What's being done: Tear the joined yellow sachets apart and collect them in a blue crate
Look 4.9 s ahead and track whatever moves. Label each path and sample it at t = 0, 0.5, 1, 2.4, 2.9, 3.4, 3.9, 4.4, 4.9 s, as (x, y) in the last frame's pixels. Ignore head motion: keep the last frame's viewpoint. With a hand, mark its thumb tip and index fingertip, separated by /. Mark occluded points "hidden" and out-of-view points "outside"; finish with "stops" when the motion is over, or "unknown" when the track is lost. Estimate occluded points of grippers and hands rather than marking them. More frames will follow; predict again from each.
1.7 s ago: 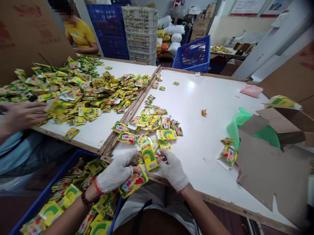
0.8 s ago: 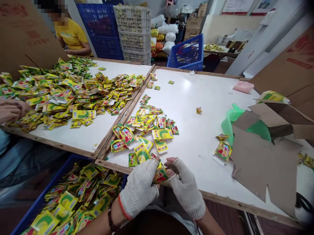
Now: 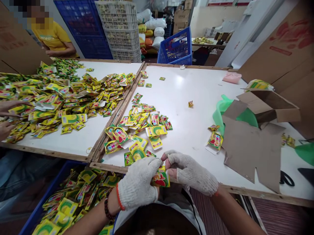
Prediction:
yellow sachet pack: (160, 177) (163, 169) (165, 162) hidden hidden hidden hidden hidden hidden
yellow sachet pack: (138, 153) (138, 153) (138, 153) (137, 155) (166, 155) (172, 155) (168, 164) (166, 163) (165, 163)
left hand: (156, 185)/(163, 170) (159, 177)/(163, 160) (164, 166)/(164, 148) (113, 189)/(116, 184) (154, 146)/(151, 137) (169, 152)/(168, 148) (166, 160)/(167, 155) (164, 157)/(164, 153) (166, 163)/(170, 154)
right hand: (169, 171)/(167, 172) (169, 160)/(165, 158) (169, 159)/(167, 155) (144, 156)/(144, 147) (171, 151)/(168, 147) (177, 154)/(179, 150) (175, 162)/(174, 154) (175, 159)/(172, 155) (169, 156)/(162, 152)

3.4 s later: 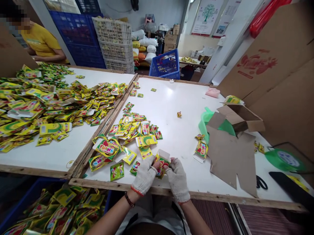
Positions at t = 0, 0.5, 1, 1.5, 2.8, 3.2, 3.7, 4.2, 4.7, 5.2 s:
yellow sachet pack: (161, 166) (158, 175) (156, 174) (155, 174) hidden hidden hidden hidden hidden hidden
yellow sachet pack: (146, 140) (146, 140) (146, 140) (146, 140) (143, 141) (151, 158) (155, 176) (153, 176) (153, 175) hidden
yellow sachet pack: (146, 152) (146, 152) (146, 152) (146, 152) (146, 152) (146, 152) (146, 152) (146, 152) (146, 152) (141, 146)
left hand: (159, 162)/(158, 158) (156, 171)/(157, 165) (154, 168)/(154, 163) (156, 174)/(159, 164) (114, 176)/(116, 175) (150, 157)/(144, 150) (155, 167)/(157, 165) (154, 168)/(153, 157) (154, 169)/(155, 164) (119, 170)/(120, 171)
right hand: (166, 164)/(169, 159) (165, 172)/(164, 165) (164, 169)/(162, 165) (158, 167)/(152, 162) (152, 146)/(148, 136) (154, 160)/(152, 152) (162, 168)/(161, 165) (159, 162)/(155, 162) (161, 170)/(153, 164) (142, 155)/(146, 140)

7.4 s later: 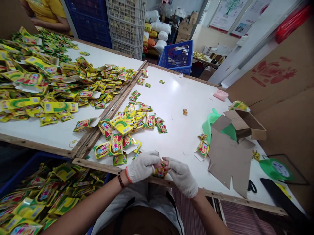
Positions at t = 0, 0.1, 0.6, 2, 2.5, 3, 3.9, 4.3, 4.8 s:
yellow sachet pack: (121, 125) (121, 125) (122, 126) (157, 166) (158, 166) (126, 182) hidden hidden hidden
yellow sachet pack: (116, 144) (116, 144) (116, 144) (116, 144) (116, 144) (120, 140) (151, 165) stops
left hand: (158, 164)/(160, 168) (155, 169)/(161, 172) (111, 122)/(110, 122) (157, 161)/(156, 151) (156, 161)/(159, 157) (126, 137)/(126, 136) (149, 156)/(147, 151) (149, 159)/(147, 152) (149, 160)/(148, 151)
right hand: (168, 169)/(161, 162) (169, 173)/(162, 164) (133, 154)/(132, 146) (164, 155)/(159, 153) (164, 161)/(156, 158) (145, 165)/(141, 162) (156, 162)/(156, 154) (155, 155)/(151, 150) (156, 156)/(150, 152)

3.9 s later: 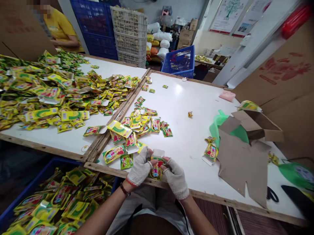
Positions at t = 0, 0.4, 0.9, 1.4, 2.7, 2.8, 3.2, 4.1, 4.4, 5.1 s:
yellow sachet pack: (114, 154) (114, 154) (114, 154) (114, 154) (118, 151) (118, 150) (152, 162) (155, 169) (154, 169) hidden
yellow sachet pack: (141, 147) (141, 147) (141, 147) (141, 147) (141, 147) (141, 147) (141, 147) (141, 147) (141, 147) (152, 148)
left hand: (156, 160)/(153, 155) (156, 163)/(154, 156) (156, 163)/(155, 155) (156, 164)/(158, 159) (114, 154)/(116, 148) (116, 154)/(117, 150) (149, 161)/(146, 152) (155, 164)/(154, 152) (154, 164)/(156, 157) (147, 159)/(151, 159)
right hand: (163, 166)/(163, 158) (162, 158)/(157, 154) (162, 160)/(156, 156) (162, 165)/(155, 158) (137, 172)/(133, 169) (140, 167)/(136, 164) (157, 161)/(159, 155) (160, 158)/(156, 156) (162, 166)/(153, 159) (161, 150)/(152, 142)

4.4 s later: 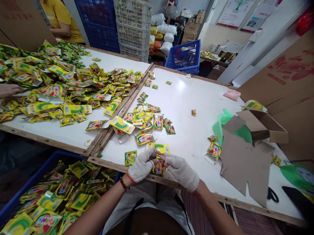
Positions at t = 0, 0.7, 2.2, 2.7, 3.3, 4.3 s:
yellow sachet pack: (159, 149) (155, 145) (172, 169) (171, 169) (170, 168) hidden
yellow sachet pack: (122, 125) (122, 125) (122, 125) (122, 125) (122, 125) (163, 154)
left hand: (157, 161)/(160, 154) (150, 156)/(154, 156) (167, 162)/(168, 158) (166, 162)/(164, 153) (166, 162)/(167, 160) unknown
right hand: (165, 164)/(157, 156) (163, 147)/(155, 139) (176, 164)/(174, 161) (172, 158)/(168, 156) (175, 164)/(168, 158) (167, 155)/(169, 145)

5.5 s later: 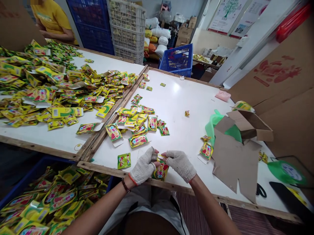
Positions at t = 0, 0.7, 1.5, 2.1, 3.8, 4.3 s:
yellow sachet pack: (139, 141) (139, 141) (153, 149) (163, 170) (146, 165) hidden
yellow sachet pack: (114, 133) (114, 133) (114, 133) (114, 133) (114, 133) (131, 145)
left hand: (158, 163)/(158, 154) (159, 161)/(160, 162) (154, 146)/(152, 140) (160, 162)/(161, 156) unknown
right hand: (165, 158)/(160, 156) (167, 164)/(161, 159) (159, 147)/(160, 138) (171, 156)/(168, 153) (159, 159)/(154, 155) (147, 162)/(146, 155)

